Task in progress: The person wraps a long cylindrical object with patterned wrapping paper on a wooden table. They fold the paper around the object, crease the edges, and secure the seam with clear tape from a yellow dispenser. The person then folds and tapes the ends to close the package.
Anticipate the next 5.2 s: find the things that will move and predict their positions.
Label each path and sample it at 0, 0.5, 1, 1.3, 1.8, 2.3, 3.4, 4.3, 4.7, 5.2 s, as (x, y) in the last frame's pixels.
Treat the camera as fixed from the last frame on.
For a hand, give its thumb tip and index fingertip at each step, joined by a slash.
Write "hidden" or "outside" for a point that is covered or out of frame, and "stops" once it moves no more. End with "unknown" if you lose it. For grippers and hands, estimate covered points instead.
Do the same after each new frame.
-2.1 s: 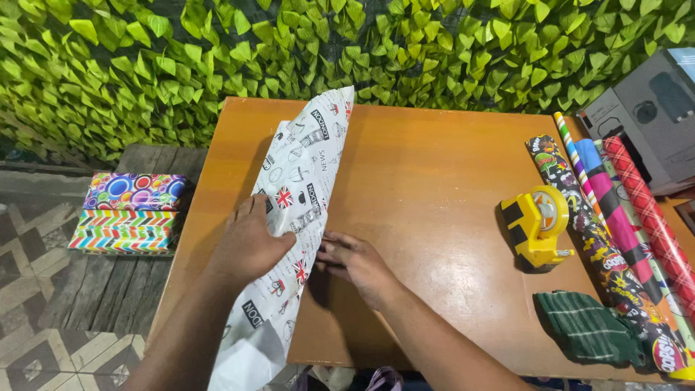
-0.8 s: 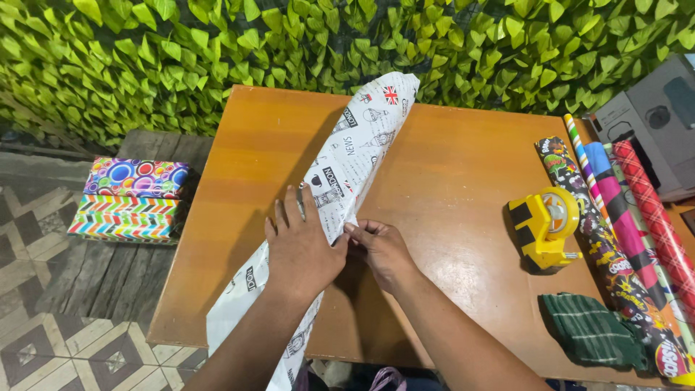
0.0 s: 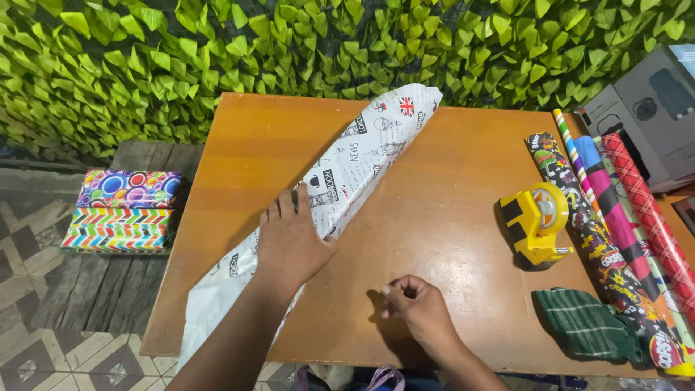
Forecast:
long package in white London-print wrapping paper: (318, 206) (346, 234) (329, 230) (326, 233) (329, 234) (333, 236) (331, 232) (332, 233) (332, 234) (325, 229)
left hand: (327, 237)/(296, 183) (327, 245)/(320, 213) (309, 236)/(301, 208) (341, 267)/(311, 226) stops
right hand: (385, 288)/(389, 297) (393, 267)/(398, 251) (345, 259)/(329, 229) (344, 258)/(328, 230) (495, 279)/(489, 273) (578, 246)/(575, 250) (557, 241)/(553, 244) (540, 262)/(534, 269) (438, 250)/(439, 250) (334, 205)/(341, 209)

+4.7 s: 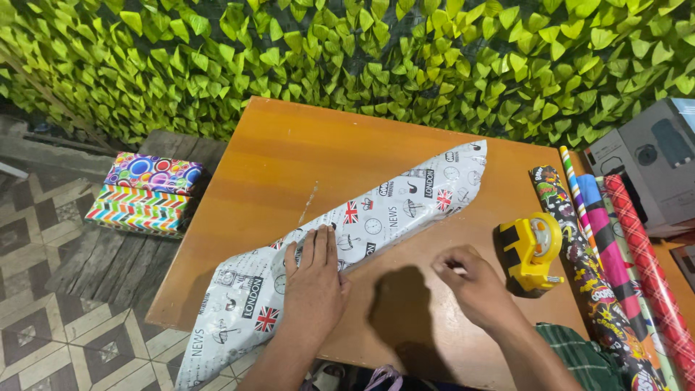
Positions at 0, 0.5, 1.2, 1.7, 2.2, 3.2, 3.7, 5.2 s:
left hand: (341, 278)/(326, 232) (340, 276)/(323, 231) (341, 279)/(321, 246) (343, 274)/(327, 229) (342, 276)/(326, 230) (345, 265)/(331, 247) (334, 262)/(330, 243) (338, 267)/(329, 246)
right hand: (439, 269)/(440, 268) (343, 214)/(349, 218) (347, 214)/(359, 216) (349, 211)/(348, 210) (336, 220)/(357, 205) (352, 217)/(358, 220) (352, 217)/(361, 219) (370, 188)/(385, 190)

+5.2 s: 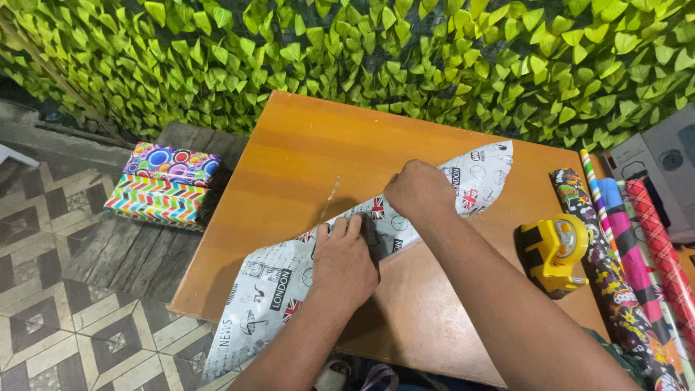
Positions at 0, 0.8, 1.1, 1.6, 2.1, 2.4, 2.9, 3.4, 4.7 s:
left hand: (365, 261)/(355, 240) (364, 251)/(355, 218) (349, 259)/(344, 225) (352, 257)/(339, 218) (357, 253)/(341, 222) (352, 255)/(340, 221) (350, 254)/(339, 222) stops
right hand: (397, 184)/(411, 187) (391, 213)/(405, 196) (373, 250)/(377, 218) (391, 240)/(372, 212) (538, 283)/(534, 286) (600, 283)/(596, 288) (572, 274)/(582, 277) (587, 279)/(572, 280) (445, 268)/(433, 262)

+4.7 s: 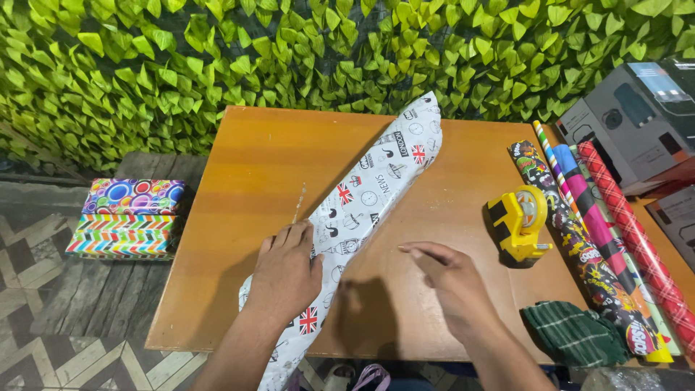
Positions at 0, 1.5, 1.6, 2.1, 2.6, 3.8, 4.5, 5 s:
long package in white London-print wrapping paper: (337, 228) (336, 232) (337, 232) (337, 230) (338, 232) (338, 232) (359, 201) (357, 204)
left hand: (318, 259)/(307, 229) (320, 214)/(316, 210) (316, 214)/(316, 213) (310, 216)/(317, 215) (320, 217)/(313, 216) (309, 233)/(302, 237) (366, 239)/(342, 239) (348, 291)/(338, 280)
right hand: (416, 255)/(405, 252) (330, 217)/(335, 226) (331, 217)/(335, 223) (339, 215)/(331, 226) (346, 255)/(342, 271) (367, 262)/(369, 247) (396, 226)/(406, 196) (461, 313)/(468, 271)

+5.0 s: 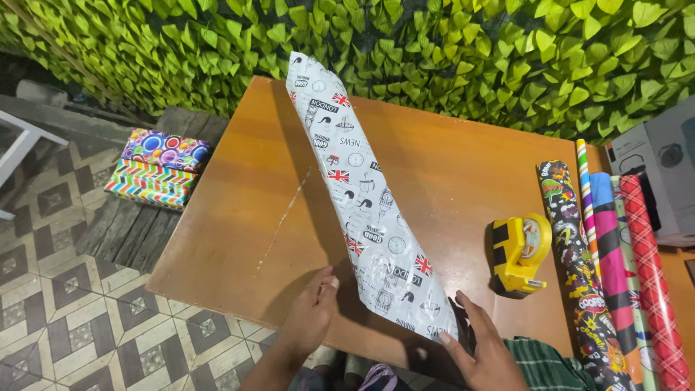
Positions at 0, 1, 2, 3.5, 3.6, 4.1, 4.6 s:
long package in white London-print wrapping paper: (359, 199) (363, 191) (369, 190) (359, 186) (359, 189) (359, 185) (358, 183)
left hand: (332, 284)/(328, 270) (329, 244)/(320, 229) (353, 308)/(329, 306) (341, 291)/(317, 265) (336, 287)/(311, 263) (339, 252)/(325, 234) (342, 257)/(329, 242)
right hand: (441, 332)/(462, 290) (383, 205)/(390, 193) (397, 342)/(417, 305) (371, 325)/(365, 284) (373, 325)/(365, 289) (356, 284)/(370, 241) (353, 275)/(355, 239)

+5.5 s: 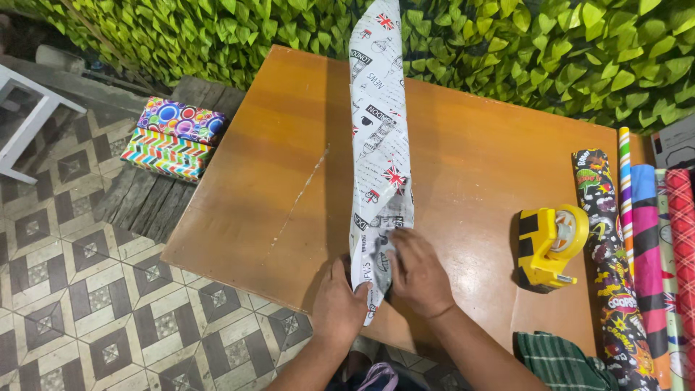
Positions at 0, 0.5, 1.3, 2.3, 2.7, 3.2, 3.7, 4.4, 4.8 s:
left hand: (368, 286)/(344, 261) (366, 286)/(345, 277) (363, 289)/(348, 278) (374, 355)/(373, 315) (374, 351)/(374, 313) (357, 347)/(374, 310) (354, 355)/(373, 311) (320, 281)/(322, 257) (356, 286)/(357, 265)
right hand: (389, 251)/(392, 231) (401, 195)/(413, 205) (395, 247)/(428, 220) (385, 324)/(386, 282) (390, 338)/(385, 297) (385, 324)/(387, 288) (390, 298)/(403, 269) (388, 300)/(403, 269) (371, 324)/(366, 291)

